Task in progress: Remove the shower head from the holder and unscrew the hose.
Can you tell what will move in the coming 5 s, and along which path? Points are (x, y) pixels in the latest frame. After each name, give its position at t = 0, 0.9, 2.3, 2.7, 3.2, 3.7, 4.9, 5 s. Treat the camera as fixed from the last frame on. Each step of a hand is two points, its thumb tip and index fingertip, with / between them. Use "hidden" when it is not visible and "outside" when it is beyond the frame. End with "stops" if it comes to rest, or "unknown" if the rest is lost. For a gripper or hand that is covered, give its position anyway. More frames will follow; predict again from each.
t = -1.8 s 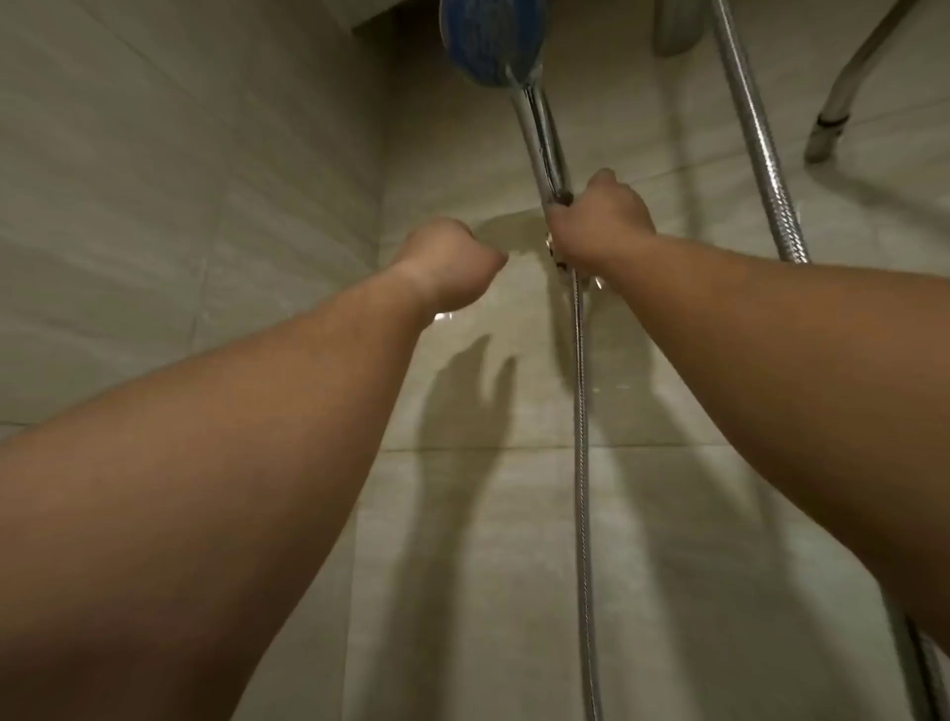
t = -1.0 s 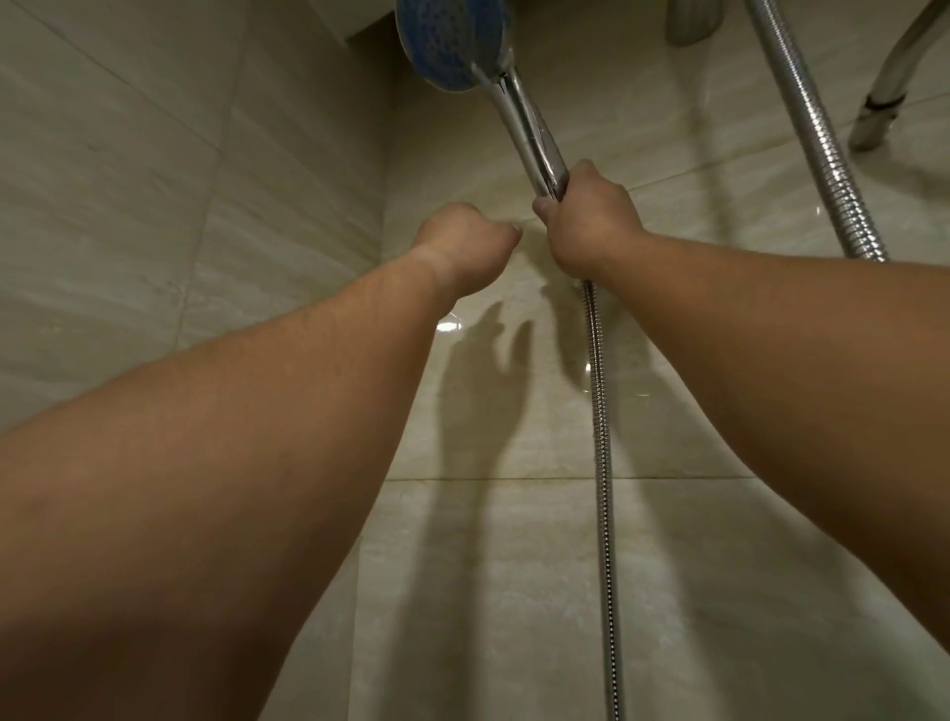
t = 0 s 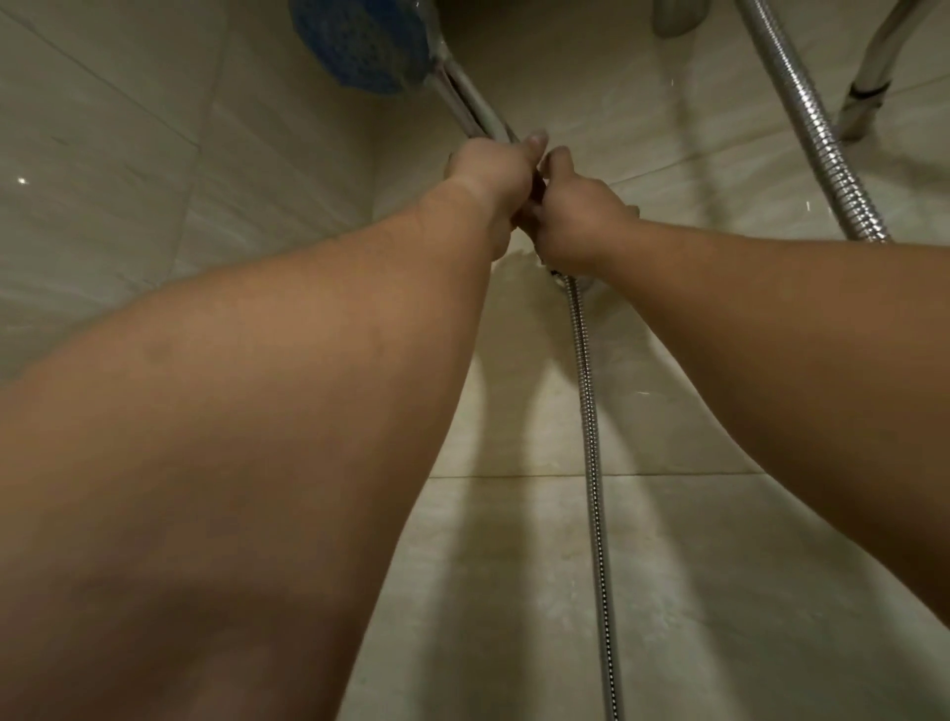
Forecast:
chrome shower head with blue face: (427, 67) (298, 294) outside hidden hidden hidden outside outside
flexible metal shower hose: (595, 491) (556, 650) hidden hidden hidden hidden hidden hidden
left hand: (546, 137)/(523, 165) (424, 293)/(432, 317) unknown
right hand: (512, 204)/(544, 170) (462, 386)/(488, 283) unknown

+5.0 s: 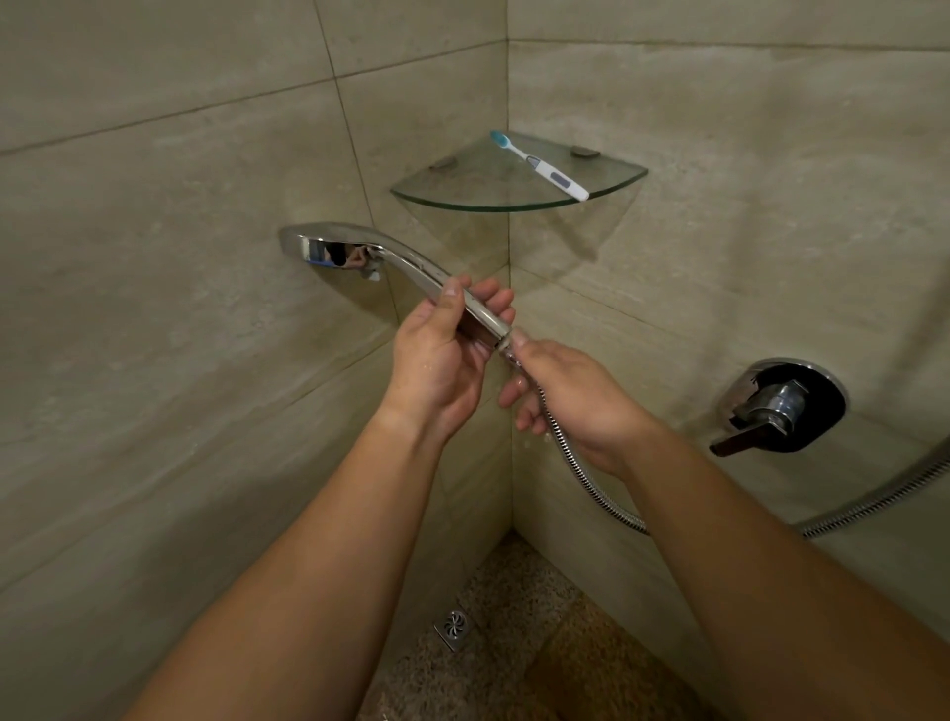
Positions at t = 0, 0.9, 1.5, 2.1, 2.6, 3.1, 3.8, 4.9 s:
chrome shower head with blue face: (389, 253) (432, 253) (442, 260) (455, 257) (452, 255) (424, 266) (446, 251) (426, 284)
flexible metal shower hose: hidden (539, 455) hidden outside outside (762, 471) (715, 435) (695, 472)
left hand: (457, 289)/(476, 290) (499, 282)/(511, 281) (513, 282)/(525, 282) (521, 275)/(536, 276) (520, 272)/(531, 271) (500, 293)/(506, 293) (509, 309)/(504, 300) (496, 329)/(489, 323)
right hand: (508, 334)/(499, 364) (552, 322)/(542, 338) (566, 310)/(555, 332) (570, 328)/(584, 310) (570, 344)/(577, 323) (579, 378)/(570, 357) (579, 392)/(571, 376) (611, 431)/(605, 422)

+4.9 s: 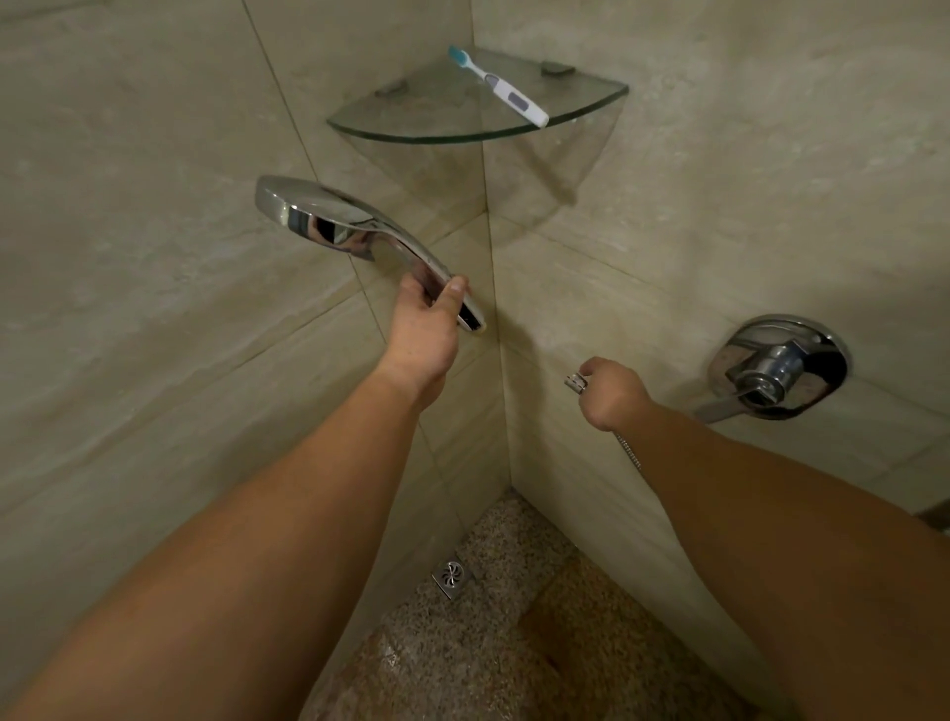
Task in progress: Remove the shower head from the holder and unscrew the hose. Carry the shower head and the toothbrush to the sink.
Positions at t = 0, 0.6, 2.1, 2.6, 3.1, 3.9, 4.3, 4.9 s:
chrome shower head with blue face: (374, 232) (364, 243) (242, 167) (130, 372) outside hidden hidden hidden
flexible metal shower hose: (629, 453) (665, 549) (665, 549) (665, 549) hidden hidden hidden hidden
white toothbrush with teal bristles: (499, 86) (499, 86) (482, 46) (293, 310) (40, 540) outside outside hidden
left hand: (455, 283)/(451, 276) (449, 292)/(446, 288) (344, 254)/(338, 238) (187, 466)/(169, 467) outside unknown
right hand: (591, 394)/(587, 384) (584, 393)/(578, 383) (505, 84)/(523, 81) (244, 364)/(258, 367) outside/(8, 636) outside outside unknown

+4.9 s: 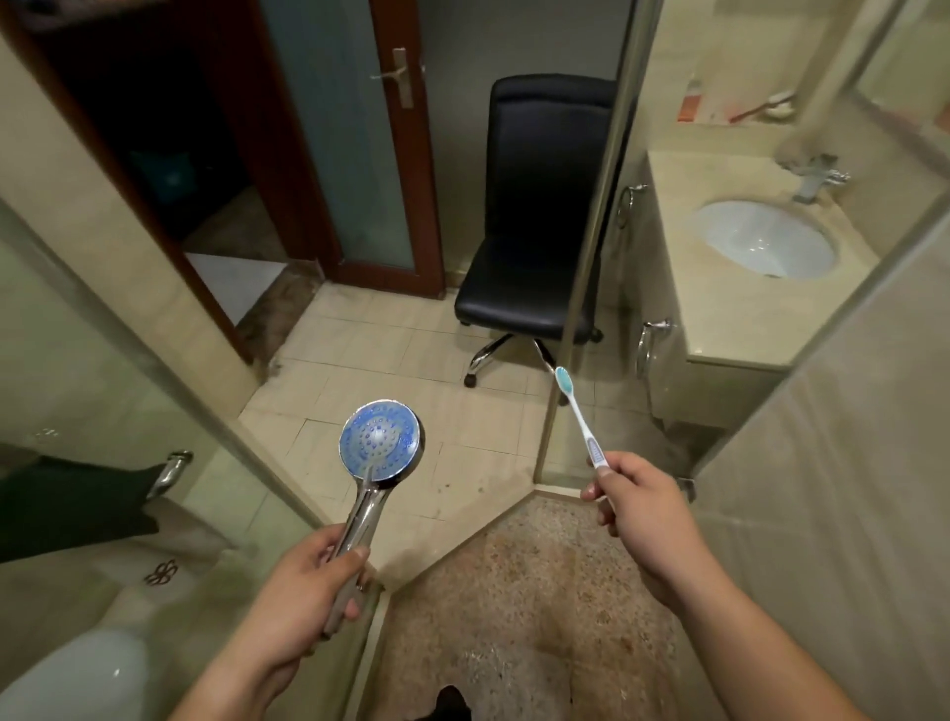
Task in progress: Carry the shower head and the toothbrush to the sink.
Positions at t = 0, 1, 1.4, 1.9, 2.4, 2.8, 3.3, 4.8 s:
chrome shower head with blue face: (371, 486) (433, 192) (467, 144) (604, 117) (718, 100) (779, 144) (797, 205) (767, 213)
white toothbrush with teal bristles: (588, 434) (514, 227) (551, 166) (623, 205) (705, 181) (755, 203) (791, 235) (785, 239)
left hand: (376, 547)/(371, 552) (423, 219)/(426, 222) (450, 162)/(453, 164) (580, 133)/(582, 136) (691, 116)/(688, 120) (760, 145)/(752, 157) (780, 204)/(775, 211) (760, 212)/(760, 219)
right hand: (601, 469)/(582, 465) (513, 244)/(503, 240) (545, 176)/(539, 174) (608, 216)/(604, 209) (690, 191)/(689, 183) (743, 209)/(749, 204) (781, 239)/(779, 238) (783, 240)/(772, 243)

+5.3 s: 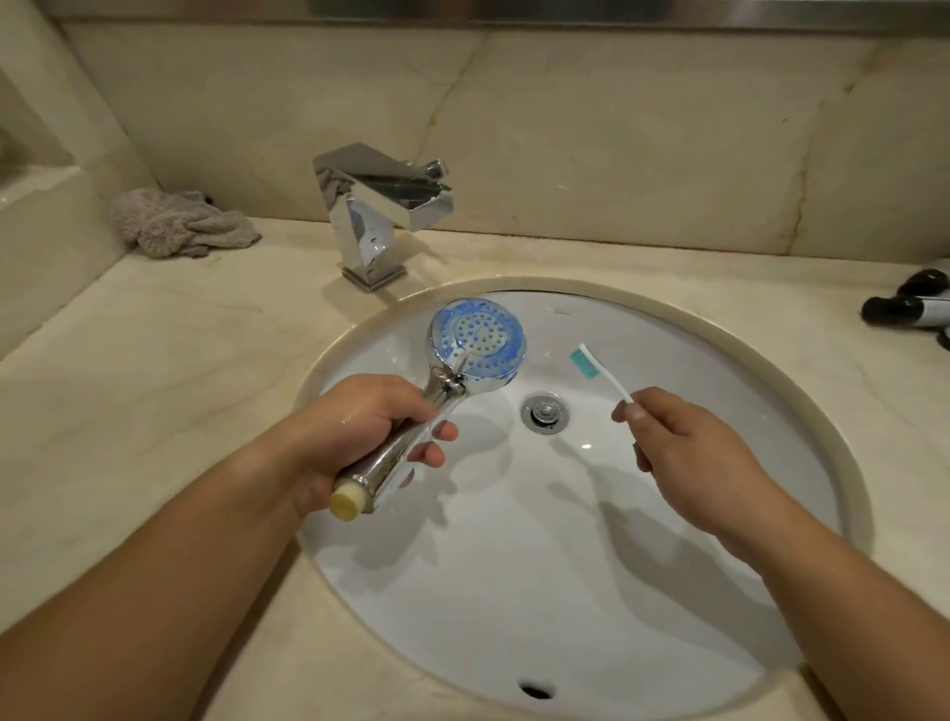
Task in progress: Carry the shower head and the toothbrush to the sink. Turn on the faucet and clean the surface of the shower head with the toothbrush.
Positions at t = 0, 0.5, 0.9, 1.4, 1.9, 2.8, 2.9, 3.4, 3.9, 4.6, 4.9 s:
chrome shower head with blue face: (447, 387) (435, 372) (422, 380) (416, 375) (425, 382) (439, 395) stops
white toothbrush with teal bristles: (626, 398) (609, 396) (580, 354) (492, 177) (477, 150) (481, 150) (482, 151) (483, 150) (507, 154) (512, 376) (509, 363)
left hand: (429, 411)/(441, 417) (433, 390)/(446, 399) (419, 411)/(417, 411) (419, 402)/(417, 404) (424, 416)/(422, 412) (434, 429)/(432, 424) (434, 429)/(432, 424) (434, 429)/(432, 424) (438, 428)/(438, 424) (442, 410)/(439, 424) (444, 413)/(441, 426)
right hand: (633, 402)/(613, 427) (613, 401)/(593, 421) (559, 366)/(583, 386) (446, 172)/(452, 177) (437, 153)/(442, 174) (441, 151)/(447, 170) (441, 152)/(445, 171) (441, 153)/(444, 173) (466, 144)/(475, 169) (519, 378)/(533, 389) (522, 365)/(528, 378)

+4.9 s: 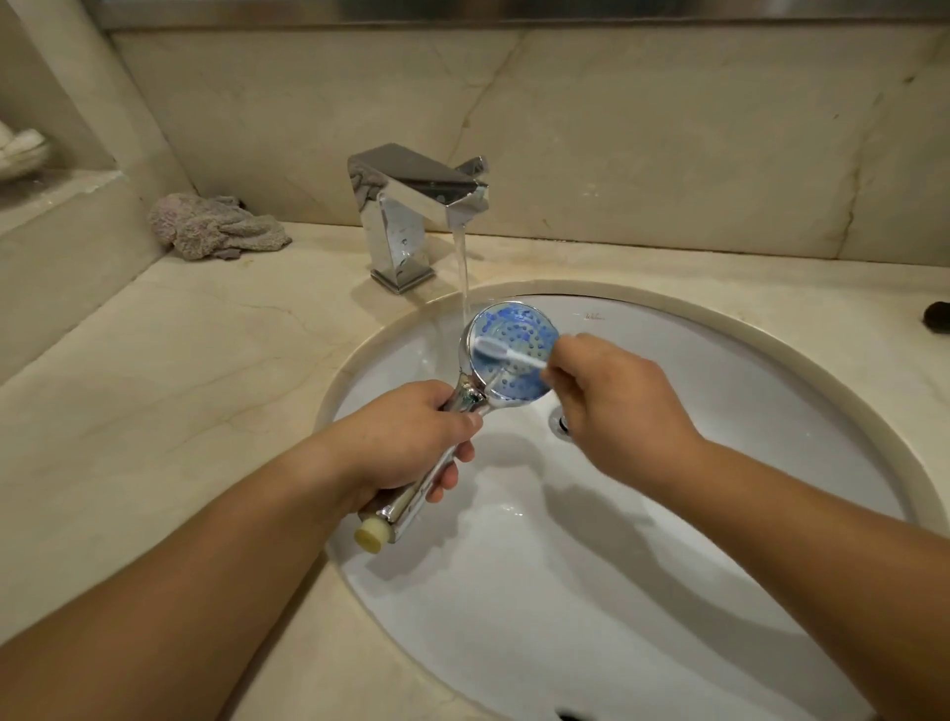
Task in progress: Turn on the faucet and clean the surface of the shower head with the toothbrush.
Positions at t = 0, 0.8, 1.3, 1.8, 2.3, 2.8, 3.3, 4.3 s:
chrome shower head with blue face: (472, 392) (466, 394) (462, 388) (457, 388) (453, 386) (455, 381) (455, 378) (462, 347)
white toothbrush with teal bristles: (542, 366) (558, 334) (543, 346) (547, 393) (552, 375) (564, 353) (535, 325) (519, 315)
left hand: (473, 418)/(470, 431) (465, 417)/(457, 433) (465, 431)/(450, 433) (463, 425)/(454, 428) (460, 426)/(452, 427) (459, 423)/(449, 427) (454, 415)/(446, 418) (467, 356)/(476, 353)
right hand: (556, 369)/(563, 382) (564, 352)/(579, 368) (547, 363)/(559, 375) (561, 390)/(575, 405) (569, 376)/(584, 389) (568, 373)/(586, 390) (540, 340)/(548, 350) (536, 328)/(517, 302)

